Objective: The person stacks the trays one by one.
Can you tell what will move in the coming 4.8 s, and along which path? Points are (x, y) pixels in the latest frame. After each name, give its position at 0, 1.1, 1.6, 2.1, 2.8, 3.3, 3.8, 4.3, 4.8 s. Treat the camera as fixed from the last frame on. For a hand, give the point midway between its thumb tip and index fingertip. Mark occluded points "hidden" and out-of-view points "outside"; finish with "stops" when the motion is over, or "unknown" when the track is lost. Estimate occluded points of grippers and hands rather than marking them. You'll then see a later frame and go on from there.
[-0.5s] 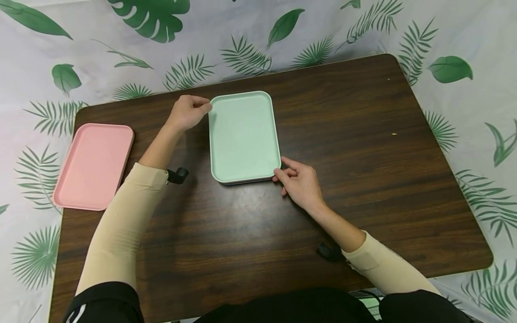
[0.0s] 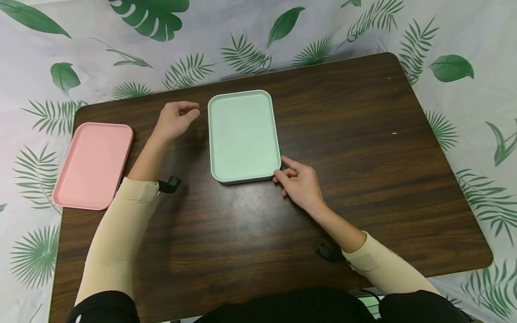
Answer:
pink plastic tray: (93, 166) (93, 166) (92, 164) (94, 165) (114, 166) (119, 166) (116, 161) (121, 148) (140, 132)
left hand: (200, 108) (54, 174) (52, 195) (57, 199) (101, 208) (109, 208) (106, 207) (107, 198) (125, 185)
right hand: (280, 163) (181, 217) (154, 215) (152, 207) (149, 188) (154, 183) (155, 178) (163, 171) (187, 156)

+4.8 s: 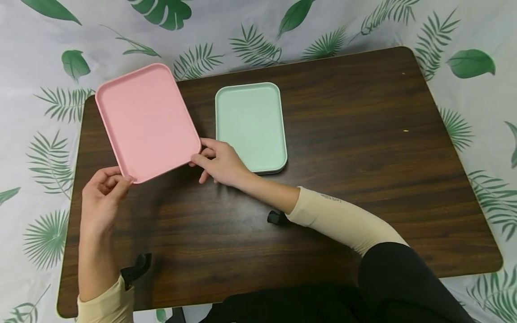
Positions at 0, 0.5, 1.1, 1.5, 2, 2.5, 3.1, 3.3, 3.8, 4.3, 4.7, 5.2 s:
pink plastic tray: (149, 123) (176, 116) (204, 114) (223, 116) (239, 120) (248, 122) (250, 124) stops
left hand: (133, 175) (156, 168) (182, 163) (197, 162) (211, 162) (221, 160) stops
right hand: (194, 148) (221, 147) (249, 148) (265, 150) (278, 154) (285, 157) (285, 157) (285, 157) (285, 157) (286, 156) stops

